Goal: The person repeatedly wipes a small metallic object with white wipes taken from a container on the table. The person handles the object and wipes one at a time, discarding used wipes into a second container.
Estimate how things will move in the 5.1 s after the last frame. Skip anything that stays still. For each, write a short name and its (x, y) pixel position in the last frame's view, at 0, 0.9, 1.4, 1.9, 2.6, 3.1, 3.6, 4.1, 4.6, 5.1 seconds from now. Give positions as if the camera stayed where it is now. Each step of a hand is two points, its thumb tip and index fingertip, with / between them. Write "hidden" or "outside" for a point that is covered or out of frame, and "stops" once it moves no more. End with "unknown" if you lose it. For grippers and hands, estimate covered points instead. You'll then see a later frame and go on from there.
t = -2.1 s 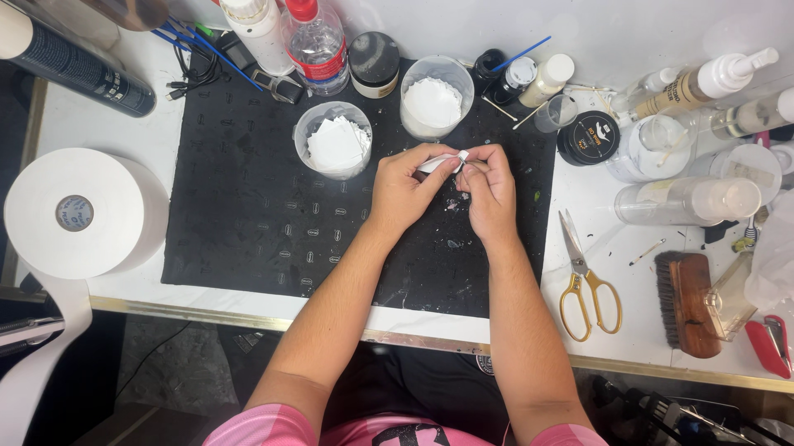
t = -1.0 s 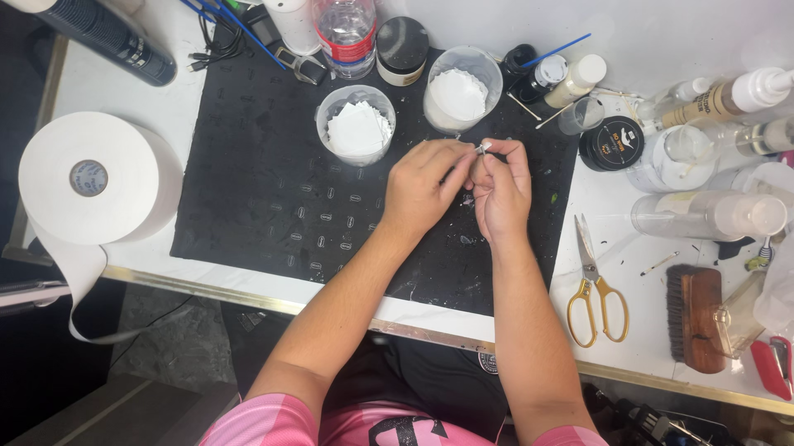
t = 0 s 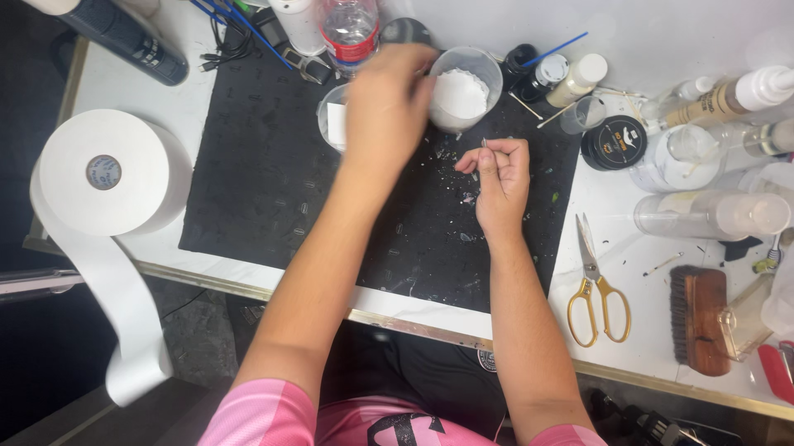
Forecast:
white square wipe: hidden hidden (472, 147) (461, 146) (472, 154) (346, 118) stops
white square wipe: hidden hidden hidden hidden hidden hidden hidden hidden (477, 138) (463, 156)
left hand: (429, 83)/(422, 58) (483, 77)/(486, 57) (454, 144)/(454, 114) (474, 151)/(470, 133) (472, 162)/(476, 140) (352, 108)/(338, 102) (362, 111)/(329, 87) (451, 94)/(452, 87) (466, 137)/(468, 97) (457, 159)/(451, 122)
right hand: (484, 151)/(487, 146) (495, 144)/(497, 141) (488, 149)/(484, 129) (485, 152)/(481, 143) (484, 149)/(475, 146) (476, 154)/(477, 148) (482, 154)/(485, 149) (487, 153)/(489, 150) (502, 151)/(501, 126) (478, 153)/(471, 146)

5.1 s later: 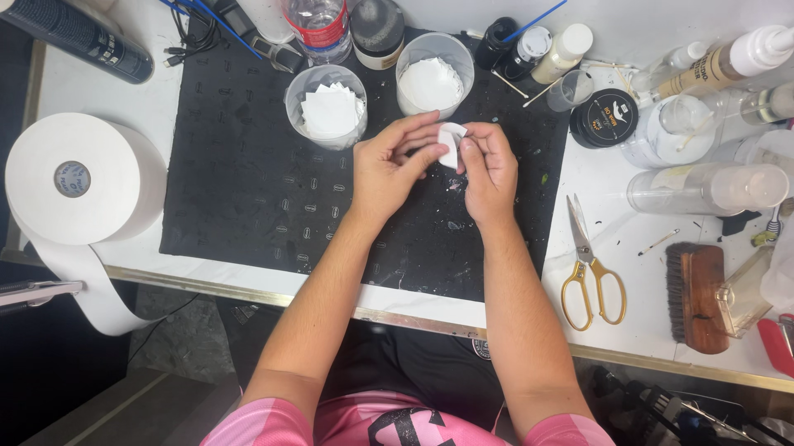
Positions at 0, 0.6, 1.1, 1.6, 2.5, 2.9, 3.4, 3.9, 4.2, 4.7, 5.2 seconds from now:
white square wipe: (450, 144) (451, 140) (450, 154) (398, 137) (347, 117) (329, 109) stops
white square wipe: hidden hidden hidden hidden hidden hidden (457, 118) (453, 152) (444, 145) (436, 150) (438, 155)
left hand: (444, 148)/(435, 109) (446, 140)/(445, 124) (452, 158)/(455, 136) (400, 129)/(399, 120) (373, 87)/(360, 63) (440, 81)/(442, 67) (448, 116)/(442, 91) (449, 148)/(444, 116) (456, 149)/(452, 123) (447, 145)/(442, 134) (446, 152)/(443, 136)
right hand: (467, 140)/(459, 133) (462, 140)/(454, 136) (468, 143)/(458, 141) (462, 145)/(458, 134) (467, 139)/(468, 136) (470, 135)/(475, 129) (480, 139)/(479, 133) (469, 144)/(462, 133) (469, 145)/(462, 136) (458, 145)/(454, 134) (459, 148)/(452, 145)

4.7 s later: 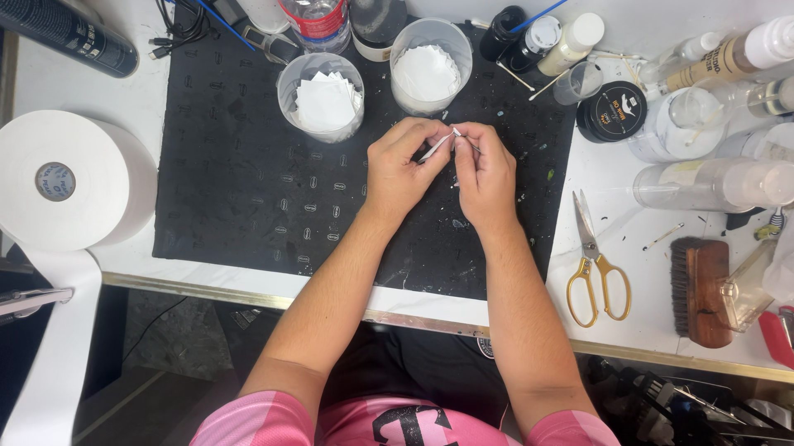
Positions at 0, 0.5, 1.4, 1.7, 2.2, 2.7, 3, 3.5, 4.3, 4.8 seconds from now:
small metal piece: (458, 135) (458, 138) (455, 131) (456, 129) (463, 124) (469, 118) (469, 118) (459, 130) (449, 133) (447, 131)
white square wipe: (438, 145) (440, 150) (306, 98) (321, 100) stops
left hand: (449, 140)/(444, 129) (449, 147)/(446, 130) (301, 90)/(296, 85) (309, 94)/(298, 82) (426, 79)/(412, 41) (412, 55)/(402, 32) (425, 36)/(422, 24) (430, 143)/(431, 131) (437, 137)/(435, 120) (443, 150)/(442, 130)
right hand: (461, 139)/(456, 128) (461, 142)/(453, 139) (457, 139)/(461, 126) (458, 138)/(460, 126) (466, 131)/(468, 123) (466, 125)/(467, 115) (467, 124)/(467, 112) (458, 140)/(455, 106) (452, 140)/(446, 132) (458, 135)/(452, 134)

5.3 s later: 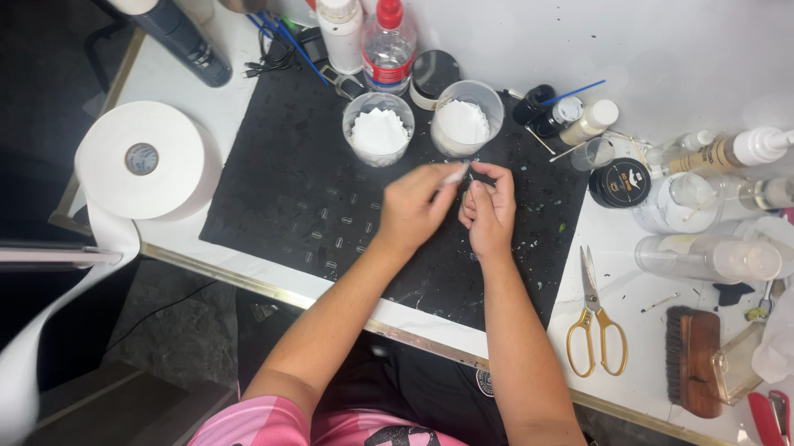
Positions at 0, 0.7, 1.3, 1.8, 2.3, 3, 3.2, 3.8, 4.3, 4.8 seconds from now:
small metal piece: (471, 175) (475, 177) (493, 191) (491, 182) (492, 188) (494, 198) (499, 200) (465, 210) stops
white square wipe: (454, 176) (379, 135) (381, 143) stops
left hand: (452, 179)/(454, 165) (377, 139)/(365, 117) (524, 361)/(554, 339) outside outside (467, 119)/(472, 116) (469, 113)/(474, 110) (431, 208)/(435, 182) (437, 209)/(441, 177) (448, 222)/(450, 188)
right hand: (475, 184)/(475, 169) (480, 180)/(472, 177) (499, 191)/(493, 187) (496, 182)/(489, 179) (493, 189)/(486, 185) (498, 201)/(491, 198) (501, 203)/(494, 199) (467, 218)/(466, 196) (459, 219)/(456, 205) (464, 216)/(462, 210)

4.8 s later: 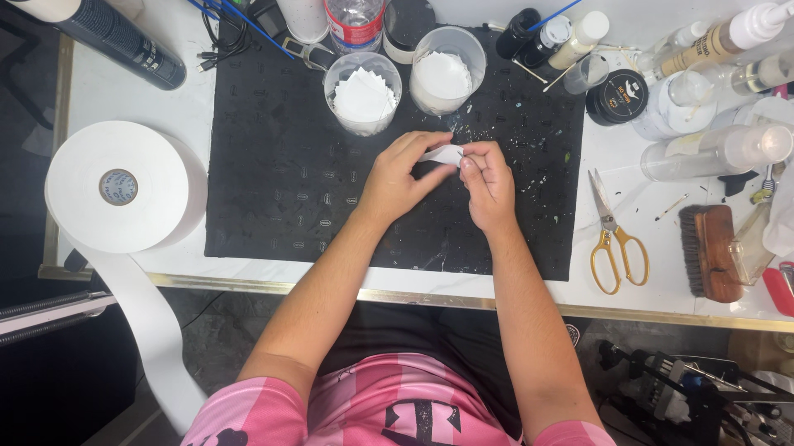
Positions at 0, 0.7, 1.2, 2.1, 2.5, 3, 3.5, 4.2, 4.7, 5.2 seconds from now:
small metal piece: (464, 155) (454, 157) (461, 154) (473, 149) (490, 147) (491, 148) (471, 154) (465, 152) stops
white square wipe: (443, 155) (449, 159) (452, 157) (388, 112) (359, 92) (359, 92) (359, 92) (359, 92) (359, 92) hidden
white square wipe: hidden hidden hidden hidden hidden (467, 90) (453, 160) (449, 158) (403, 124) (354, 88)
left hand: (452, 170)/(449, 132) (446, 162)/(443, 156) (451, 170)/(452, 158) (380, 84)/(363, 56) (440, 59)/(426, 47) (465, 104)/(459, 96) (452, 165)/(452, 151) (458, 150)/(461, 140) (464, 157)/(467, 144) (359, 81)/(351, 76)
right hand: (466, 160)/(462, 154) (457, 162)/(456, 157) (464, 160)/(463, 160) (477, 155)/(474, 146) (493, 153)/(493, 146) (493, 151)/(491, 142) (476, 158)/(471, 147) (470, 156)/(468, 148) stops

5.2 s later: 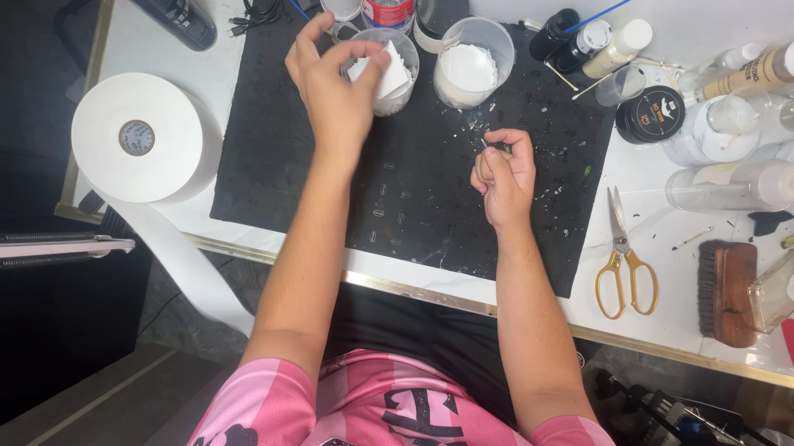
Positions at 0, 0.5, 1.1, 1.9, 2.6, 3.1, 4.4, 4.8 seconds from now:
small metal piece: (484, 141) (489, 143) (496, 141) (501, 139) (517, 137) (512, 134) (484, 145) (475, 146)
left hand: (384, 60)/(377, 54) (383, 57)/(371, 39) (456, 50)/(452, 35) (461, 61)/(455, 38) (490, 80)/(467, 36) (495, 70)/(466, 34) (478, 143)/(479, 128) (469, 146)/(472, 137)
right hand: (490, 150)/(490, 139) (493, 150)/(494, 138) (501, 148)/(502, 138) (506, 145)/(504, 137) (517, 141)/(514, 132) (514, 141)/(513, 131) (488, 151)/(482, 141) (478, 154)/(476, 147)

